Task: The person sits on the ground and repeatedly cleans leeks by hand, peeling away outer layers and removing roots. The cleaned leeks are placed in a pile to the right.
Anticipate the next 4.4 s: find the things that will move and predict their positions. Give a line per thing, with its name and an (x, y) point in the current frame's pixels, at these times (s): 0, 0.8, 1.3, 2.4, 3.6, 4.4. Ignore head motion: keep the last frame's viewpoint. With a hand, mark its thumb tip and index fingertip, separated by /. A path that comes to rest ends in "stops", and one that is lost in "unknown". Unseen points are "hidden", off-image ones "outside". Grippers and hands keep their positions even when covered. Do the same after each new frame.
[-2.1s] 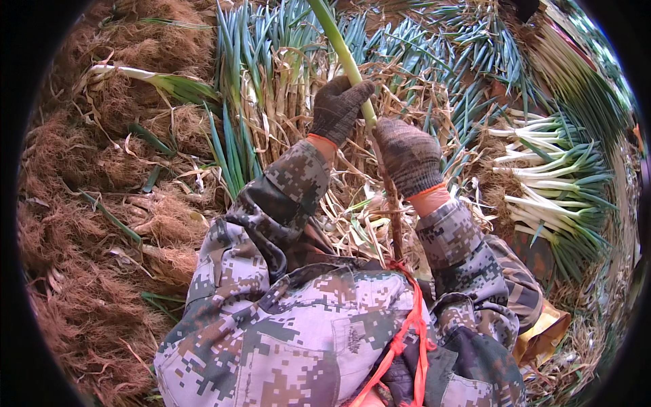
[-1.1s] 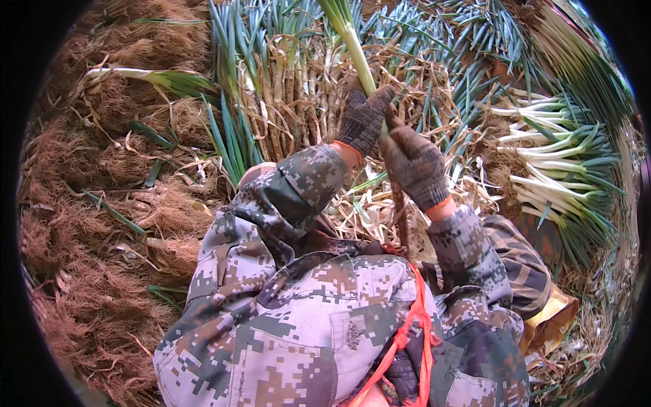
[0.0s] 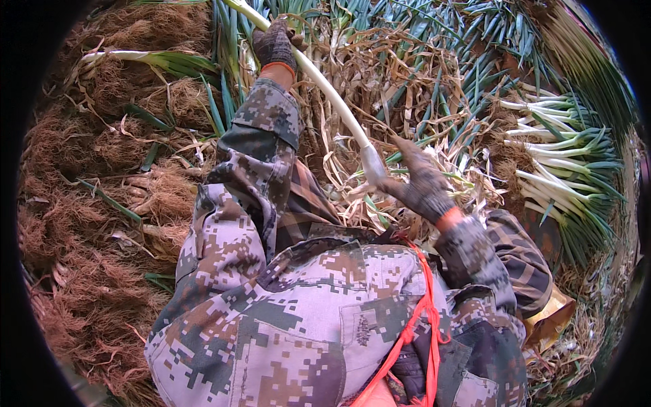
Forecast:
long leek with green leaves: (328, 92) (315, 100) (313, 91) (585, 152) hidden hidden
long leek with green leaves: hidden hidden hidden hidden (415, 128) (384, 88)
left hand: (283, 19)/(278, 25) (270, 43)/(264, 47) (271, 36)/(265, 41) (447, 81)/(443, 77) (379, 135)/(381, 140) (388, 106)/(386, 106)
right hand: (385, 182)/(397, 141) (417, 228)/(417, 204) (452, 260)/(454, 231) (534, 136)/(530, 136) (421, 162)/(416, 153) (434, 170)/(422, 161)

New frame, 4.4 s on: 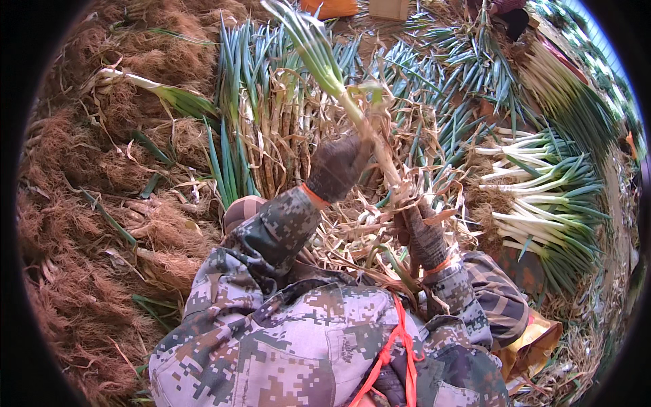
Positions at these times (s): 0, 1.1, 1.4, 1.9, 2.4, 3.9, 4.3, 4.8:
long leek with green leaves: (371, 137) (348, 149) (345, 150) (318, 147) (321, 146) (327, 167) (340, 180) (344, 182)
left hand: (374, 151)/(373, 152) (326, 106)/(329, 105) (330, 111)/(333, 102) (263, 74)/(264, 75) (284, 86)/(282, 90) (303, 92)/(303, 100) (317, 114)/(319, 126) (326, 120)/(326, 133)
right hand: (410, 202)/(401, 196) (387, 156)/(395, 144) (354, 154)/(361, 146) (420, 284)/(424, 284) (361, 213)/(367, 205) (374, 226)/(371, 219) (375, 221)/(367, 223) (364, 224)/(364, 217)

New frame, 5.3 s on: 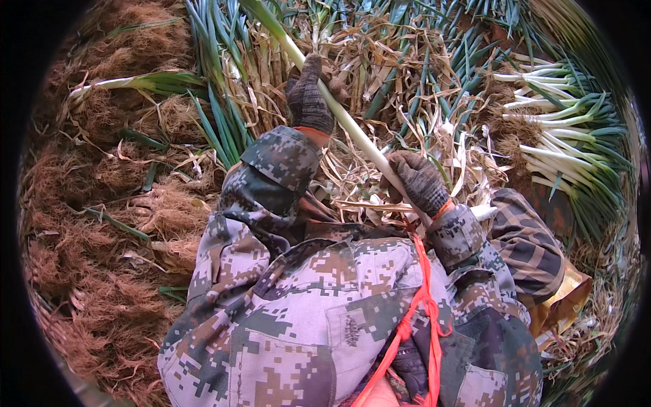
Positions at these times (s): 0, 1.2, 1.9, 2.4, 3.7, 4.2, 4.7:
long leek with green leaves: (343, 118) (315, 120) (313, 103) (306, 103) hidden hidden hidden
pair of leeks with tangled roots: hidden hidden hidden hidden (361, 85) (377, 75) (391, 87)
left hand: (312, 59)/(320, 66) (213, 33)/(229, 22) (262, 43)/(261, 52) (268, 39)/(265, 47) (358, 141)/(347, 135) (385, 113)/(384, 117) (400, 143)/(405, 139)
right hand: (392, 158)/(382, 164) (446, 181)/(444, 175) (389, 178)/(395, 144) (457, 241)/(459, 208) (464, 147)/(460, 141) (435, 141)/(429, 136) (406, 130)/(399, 128)

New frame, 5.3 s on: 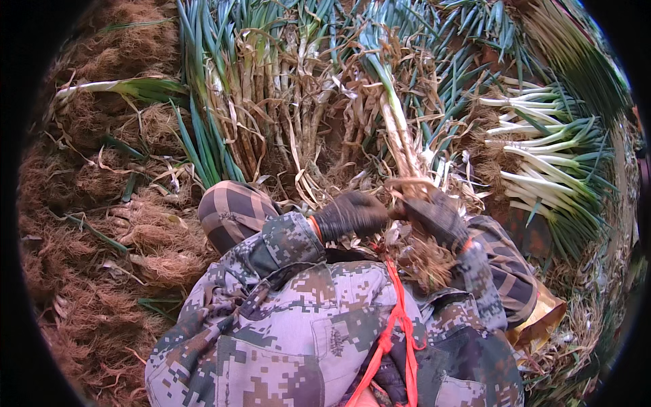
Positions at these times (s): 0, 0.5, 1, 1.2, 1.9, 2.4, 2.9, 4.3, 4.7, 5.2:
pair of leeks with tangled roots: (397, 130) (430, 173) (377, 82) (362, 80) (380, 107) (364, 100) (376, 116) (356, 141) (340, 112) (286, 125)
left hand: (384, 216)/(384, 218) (404, 128)/(411, 114) (298, 3)/outside (295, 13)/(312, 3) (323, 85)/(327, 98) (303, 54)/(308, 43) (346, 76)/(345, 59) (345, 95)/(337, 91) (309, 48)/(306, 49) (225, 60)/(224, 60)
right hand: (401, 201)/(393, 188) (465, 302)/(469, 266) (393, 202)/(397, 150) (373, 175)/(389, 130) (404, 167)/(387, 160) (390, 164)/(381, 151) (372, 69)/(372, 69) (402, 226)/(416, 215) (409, 239)/(432, 206) (401, 272)/(418, 229)

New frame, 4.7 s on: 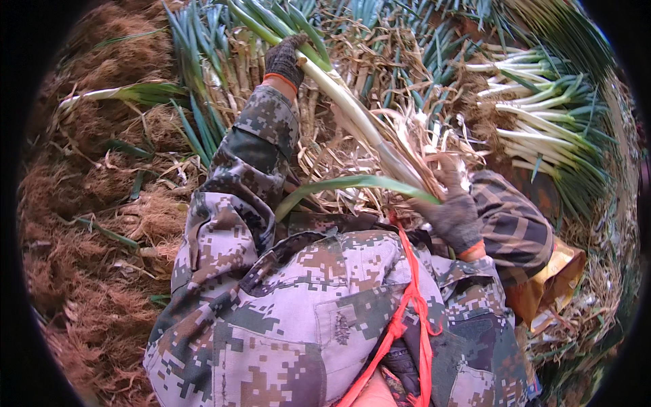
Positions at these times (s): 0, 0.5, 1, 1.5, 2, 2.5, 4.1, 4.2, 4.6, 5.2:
pair of leeks with tangled roots: (340, 97) (287, 114) (297, 99) (307, 105) (277, 107) (291, 98) (353, 112) (358, 123) (367, 132) (366, 130)
left hand: (301, 37)/(299, 38) (225, 57)/(224, 59) (230, 38)/(234, 35) (263, 44)/(264, 42) (231, 53)/(234, 46) (238, 44)/(243, 46) (341, 80)/(338, 86) (346, 102)/(342, 109) (355, 95)/(359, 102) (349, 96)/(355, 101)
right hand: (418, 199)/(437, 166) (415, 234)/(426, 187) (338, 159)/(340, 127) (350, 172)/(351, 160) (404, 209)/(405, 209) (358, 179)/(362, 142) (347, 132)/(355, 118) (353, 148)/(361, 126) (369, 167)/(379, 143) (362, 98)/(363, 107)

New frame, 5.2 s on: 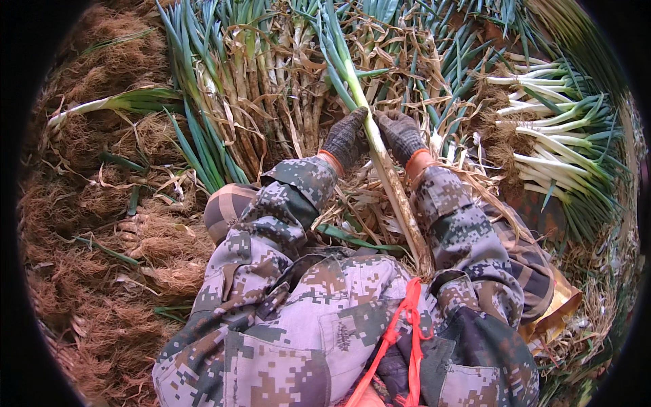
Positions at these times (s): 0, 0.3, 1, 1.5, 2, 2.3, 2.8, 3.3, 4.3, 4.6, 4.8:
pair of leeks with tangled roots: (377, 148) (374, 133) (294, 102) (276, 117) (283, 104) (319, 102) (334, 125) (365, 141) (371, 145) (372, 155) (371, 160)
left hand: (361, 110)/(367, 115) (351, 91)/(359, 93) (235, 37)/(243, 32) (231, 44)/(237, 46) (234, 48)/(240, 55) (271, 38)/(269, 51) (306, 50)/(301, 49) (360, 99)/(351, 100) (369, 105)/(357, 108) (359, 108)/(351, 113) (356, 111)/(348, 118)
right hand: (376, 112)/(375, 121) (404, 154)/(401, 157) (418, 227)/(424, 205) (354, 209)/(349, 175) (430, 264)/(442, 230) (387, 187)/(397, 152) (370, 183)/(364, 168) (375, 175)/(379, 163) (402, 141)/(394, 144) (440, 194)/(429, 200) (419, 232)/(424, 215)

